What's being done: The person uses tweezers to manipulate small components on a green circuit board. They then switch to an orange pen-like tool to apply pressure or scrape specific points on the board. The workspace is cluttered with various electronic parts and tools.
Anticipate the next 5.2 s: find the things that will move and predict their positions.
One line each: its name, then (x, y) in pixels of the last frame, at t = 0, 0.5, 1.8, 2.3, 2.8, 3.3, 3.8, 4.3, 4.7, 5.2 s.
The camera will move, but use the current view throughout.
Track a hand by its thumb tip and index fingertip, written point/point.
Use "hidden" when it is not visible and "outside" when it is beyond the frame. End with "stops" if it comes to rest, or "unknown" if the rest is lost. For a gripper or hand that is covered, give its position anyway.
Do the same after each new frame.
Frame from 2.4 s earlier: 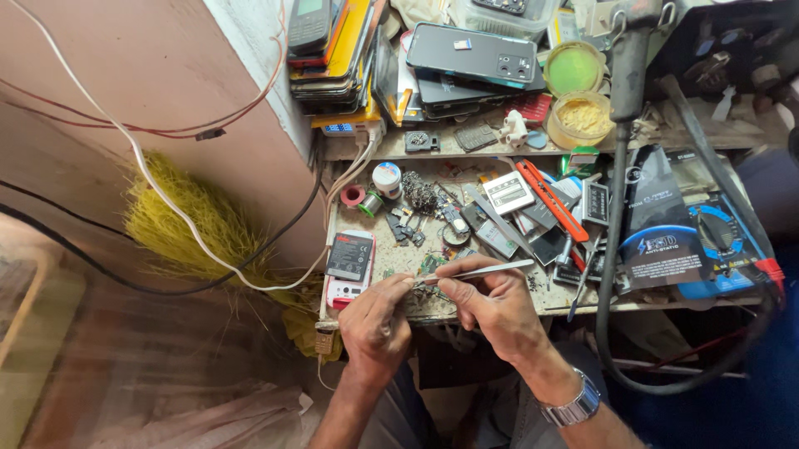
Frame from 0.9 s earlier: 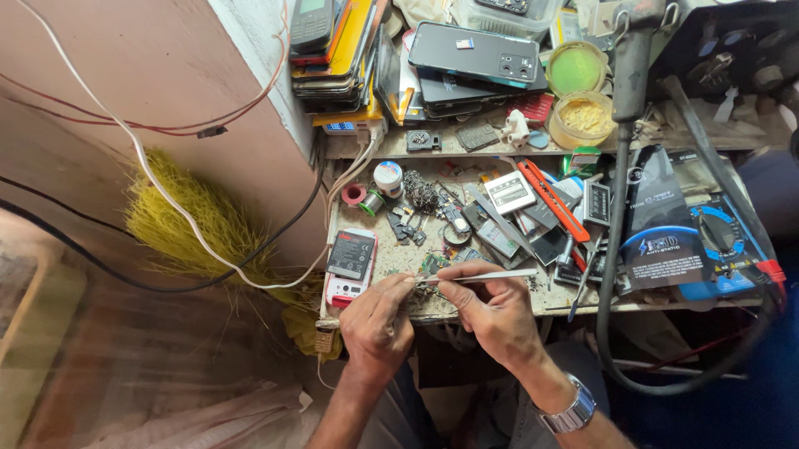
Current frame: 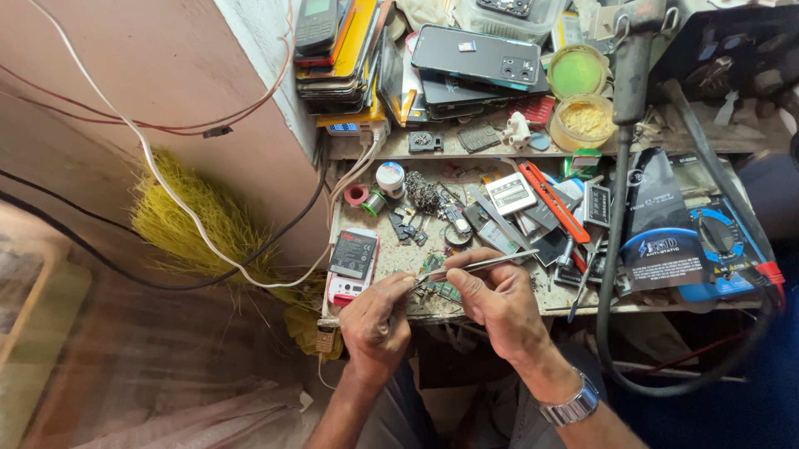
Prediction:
metal tweezers: (479, 264) (480, 274) (472, 263) (481, 267) (480, 280) (476, 268) (481, 268) (484, 272) (479, 275) (470, 264)
right hand: (456, 275)/(449, 267) (447, 283)/(442, 274) (451, 277)/(442, 272) (457, 281)/(451, 269) (446, 289)/(441, 279) (450, 282)/(443, 273) (456, 279)/(451, 269) (451, 281)/(447, 271) (446, 285)/(441, 276) (449, 280)/(443, 276)

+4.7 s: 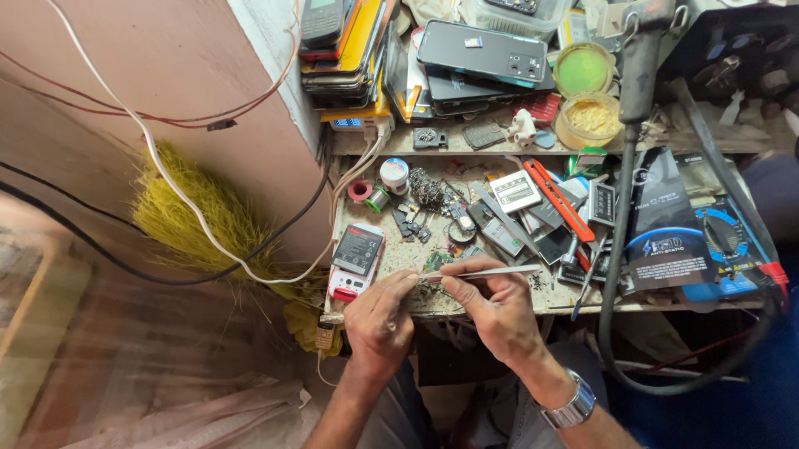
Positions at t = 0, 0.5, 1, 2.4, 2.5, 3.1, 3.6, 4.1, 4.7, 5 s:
metal tweezers: (482, 273) (472, 263) (484, 268) (473, 260) (474, 260) (482, 271) (469, 263) (483, 266) (483, 279) (481, 284)

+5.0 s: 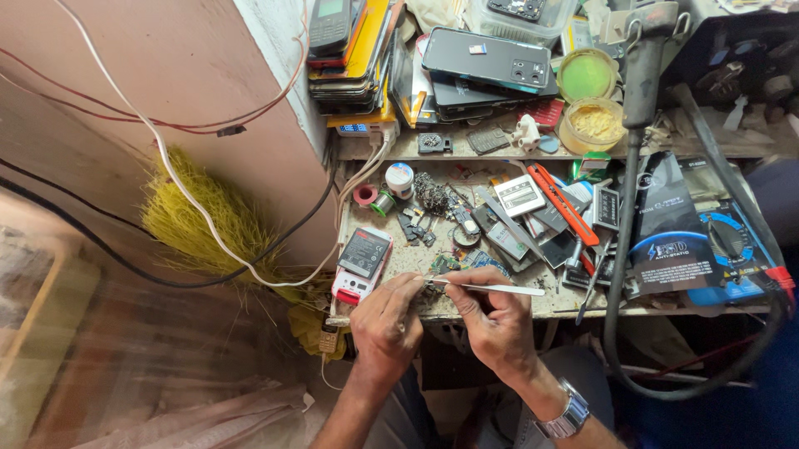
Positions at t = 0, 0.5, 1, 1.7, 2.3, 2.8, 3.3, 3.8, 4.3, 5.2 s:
metal tweezers: (486, 287) (482, 266) (491, 274) (481, 273) (477, 265) (488, 270) (483, 275) (483, 264) (488, 279) (482, 273)
right hand: (449, 288)/(448, 280) (454, 277)/(449, 274) (458, 283)/(456, 276) (447, 283)/(446, 277) (459, 274)/(453, 269) (454, 279)/(452, 271) (448, 285)/(446, 278) (462, 277)/(460, 271) (450, 286)/(451, 279) (451, 281)/(448, 276)

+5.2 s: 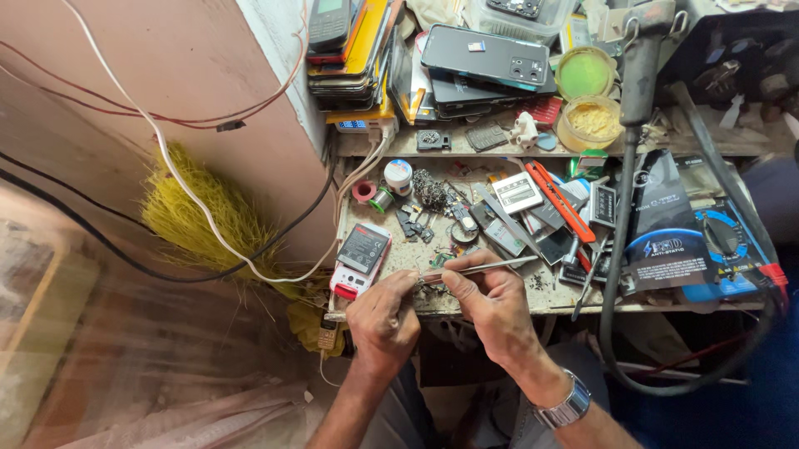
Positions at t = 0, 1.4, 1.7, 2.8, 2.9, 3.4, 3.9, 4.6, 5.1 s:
left hand: (400, 292)/(411, 275) (405, 291)/(413, 277) (407, 289)/(412, 276) (426, 283)/(420, 270) (420, 279)/(416, 266) (403, 286)/(412, 261) (402, 288)/(413, 262) (401, 289)/(410, 268) (405, 283)/(410, 268)

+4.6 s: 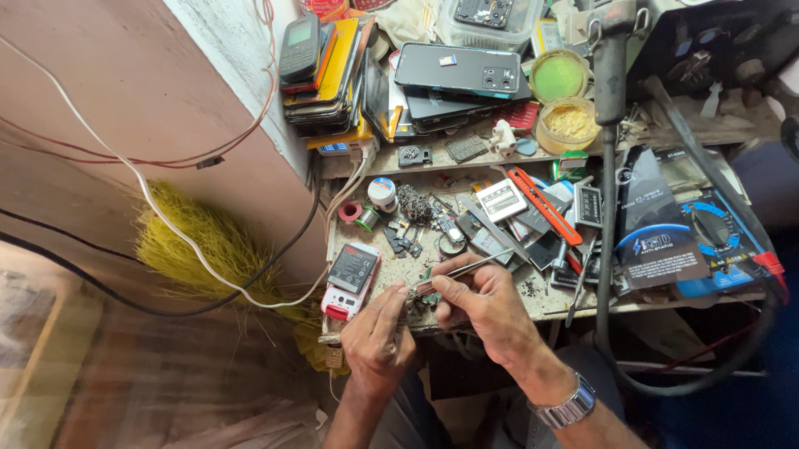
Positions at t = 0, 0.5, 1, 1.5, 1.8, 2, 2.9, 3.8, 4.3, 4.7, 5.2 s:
metal tweezers: (464, 268) (460, 271) (482, 289) (481, 281) (477, 283) (475, 288) (475, 274) (471, 290) (464, 273) (475, 276) (471, 281)
right hand: (441, 281)/(434, 276) (444, 278)/(438, 276) (459, 299)/(458, 288) (446, 295)/(446, 280) (444, 294)/(445, 283) (439, 296)/(439, 288) (449, 285)/(446, 279) (437, 296)/(436, 291) (447, 283)/(441, 280) (447, 287)/(445, 279) (441, 293)/(438, 287)

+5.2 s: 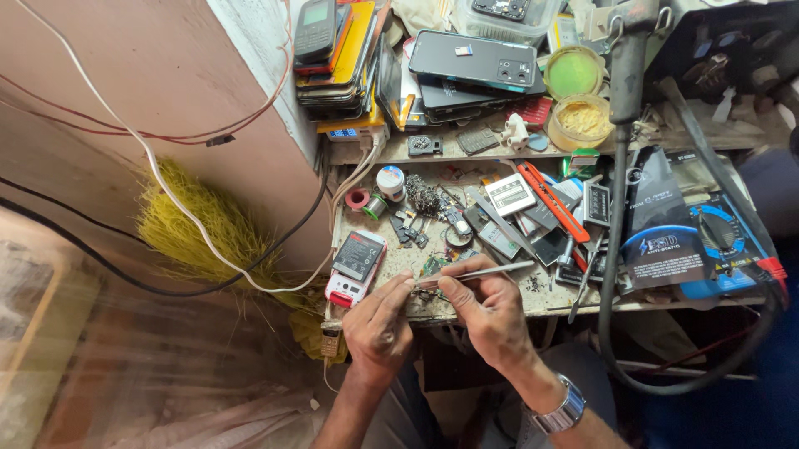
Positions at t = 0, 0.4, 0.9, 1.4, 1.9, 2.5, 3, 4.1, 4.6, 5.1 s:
metal tweezers: (477, 273) (472, 265) (482, 272) (475, 269) (481, 263) (462, 250) (458, 264) (490, 275) (489, 280) (482, 271)
right hand: (446, 283)/(442, 277) (455, 273)/(450, 270) (450, 281)/(448, 275) (449, 279)/(446, 275) (460, 269)/(457, 268) (434, 271)/(431, 286) (433, 278)/(431, 270) (461, 280)/(456, 265) stops

